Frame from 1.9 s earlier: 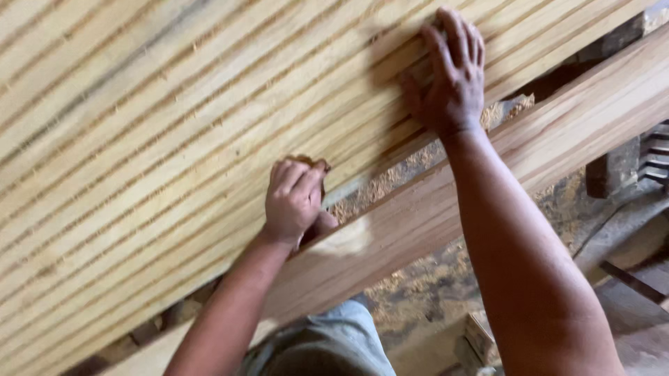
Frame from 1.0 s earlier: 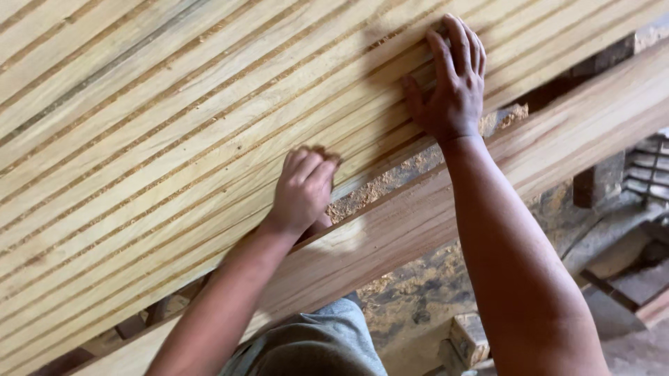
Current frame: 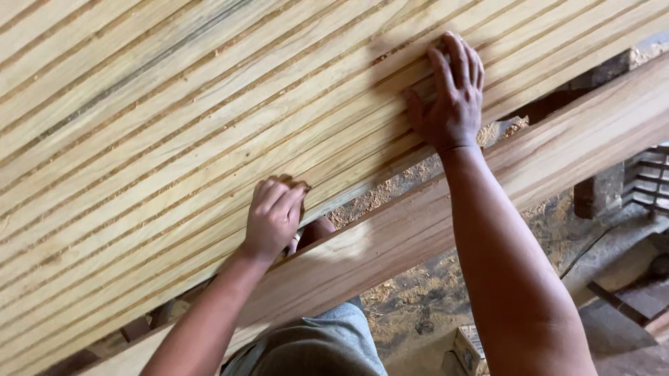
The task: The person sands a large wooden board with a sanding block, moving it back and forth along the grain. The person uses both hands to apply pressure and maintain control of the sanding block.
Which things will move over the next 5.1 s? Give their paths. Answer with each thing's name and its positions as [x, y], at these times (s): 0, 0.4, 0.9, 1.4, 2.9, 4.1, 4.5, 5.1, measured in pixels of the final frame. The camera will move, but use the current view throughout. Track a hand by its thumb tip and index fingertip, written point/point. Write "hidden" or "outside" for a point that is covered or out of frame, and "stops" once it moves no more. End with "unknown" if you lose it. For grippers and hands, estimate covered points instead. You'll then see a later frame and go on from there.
small folded piece of brown sandpaper: [294, 184] [310, 170] [304, 180] [286, 189] [303, 177] [335, 158] [342, 157] [363, 149]
left hand: [303, 190]/[304, 185] [318, 179]/[318, 176] [312, 185]/[312, 184] [298, 192]/[297, 193] [312, 183]/[311, 185] [341, 167]/[342, 165] [344, 169]/[346, 170] [369, 159]/[369, 159]

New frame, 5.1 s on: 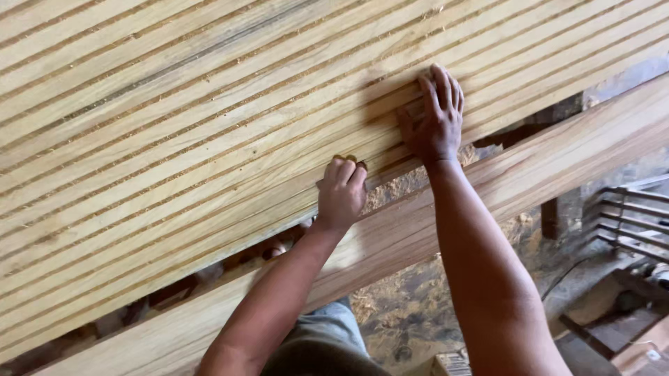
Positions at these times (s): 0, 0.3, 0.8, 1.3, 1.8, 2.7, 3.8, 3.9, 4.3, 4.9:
small folded piece of brown sandpaper: [353, 162] [301, 185] [291, 188] [318, 171] [324, 171] [346, 164] [386, 148] [356, 164] [385, 154] [280, 209]
left hand: [358, 171]/[358, 172] [316, 189]/[314, 190] [304, 192]/[304, 191] [321, 184]/[327, 175] [326, 177]/[329, 180] [352, 171]/[352, 171] [381, 164]/[389, 158] [359, 175]/[364, 168] [384, 173]/[390, 162] [290, 224]/[290, 218]
right hand: [401, 108]/[420, 75] [402, 107]/[425, 75] [401, 108]/[422, 73] [402, 108]/[425, 75] [405, 109]/[427, 75] [407, 110]/[429, 76] [409, 112]/[433, 79] [410, 111]/[434, 76] [425, 110]/[444, 76] [422, 107]/[438, 75]

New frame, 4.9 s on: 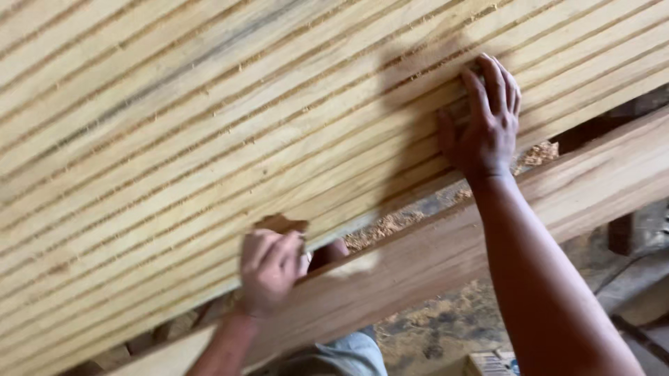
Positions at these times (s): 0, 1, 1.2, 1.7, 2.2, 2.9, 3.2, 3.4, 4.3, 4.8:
small folded piece of brown sandpaper: [283, 226] [119, 336] [138, 300] [343, 256] [300, 276] [331, 252] [328, 260] [366, 222] [276, 208] [249, 218]
left hand: [294, 241]/[293, 236] [127, 332]/[126, 334] [143, 305]/[142, 305] [347, 260]/[340, 255] [319, 270]/[313, 268] [324, 262]/[330, 260] [310, 266]/[327, 264] [327, 254]/[315, 224] [115, 248]/[78, 257] [108, 249]/[76, 260]
right hand: [442, 105]/[462, 68] [408, 105]/[426, 65] [408, 109]/[423, 70] [420, 138]/[416, 118] [321, 290]/[310, 266] [352, 263]/[338, 246] [349, 260]/[340, 248] [364, 214]/[352, 213] [281, 211]/[272, 210] [250, 233]/[246, 231]

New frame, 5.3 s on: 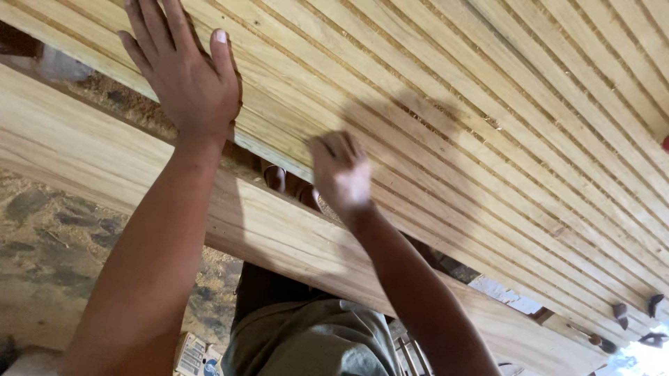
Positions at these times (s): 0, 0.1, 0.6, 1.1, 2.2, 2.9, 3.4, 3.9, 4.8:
small folded piece of brown sandpaper: [315, 142] [357, 162] [343, 153] [308, 139] [313, 145] [357, 175] [373, 179] [336, 160] [302, 130]
left hand: [214, 31]/outside [215, 31]/outside [217, 30]/outside [212, 31]/outside [209, 33]/outside [190, 44]/outside [196, 46]/[170, 0] stops
right hand: [329, 145]/[321, 146] [355, 160]/[351, 163] [338, 154]/[333, 160] [309, 144]/[303, 148] [309, 144]/[306, 152] [350, 172]/[346, 168] [366, 177]/[361, 177] [332, 156]/[326, 162] [300, 136]/[294, 139]

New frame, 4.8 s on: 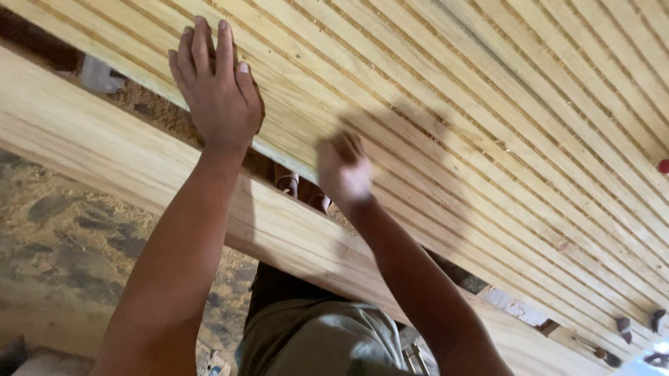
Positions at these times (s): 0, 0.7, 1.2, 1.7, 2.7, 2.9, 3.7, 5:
small folded piece of brown sandpaper: [328, 141] [300, 128] [308, 129] [329, 146] [429, 190] [421, 185] [363, 155] hidden
left hand: [238, 62]/[221, 21] [237, 60]/[221, 19] [236, 59]/[223, 20] [225, 61]/[217, 25] [229, 58]/[221, 22] [223, 59]/[213, 22] [221, 60]/[213, 20] unknown
right hand: [326, 146]/[320, 148] [315, 139]/[311, 144] [314, 141]/[310, 143] [326, 145]/[318, 147] [423, 193]/[420, 190] [416, 186]/[411, 185] [377, 164]/[374, 161] [428, 224]/[424, 205]

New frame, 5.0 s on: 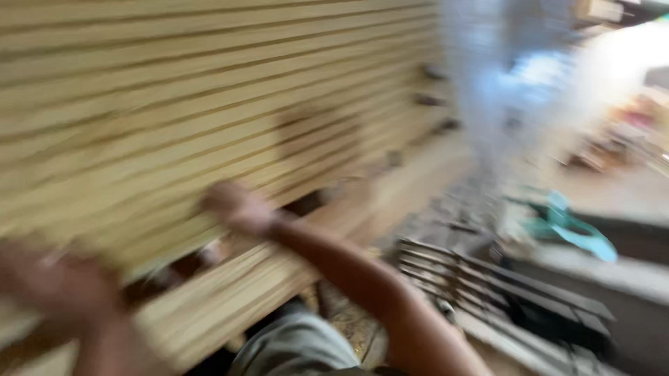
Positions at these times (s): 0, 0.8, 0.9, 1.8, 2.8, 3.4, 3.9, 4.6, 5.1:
small folded piece of brown sandpaper: hidden [112, 217] [126, 218] [79, 224] [67, 229] outside [9, 259] outside outside
right hand: [197, 220]/[180, 208] [131, 209]/[131, 216] [134, 211]/[135, 216] [105, 223]/[94, 225] [67, 228]/[65, 238] [14, 258]/outside [24, 260]/[13, 264] outside outside

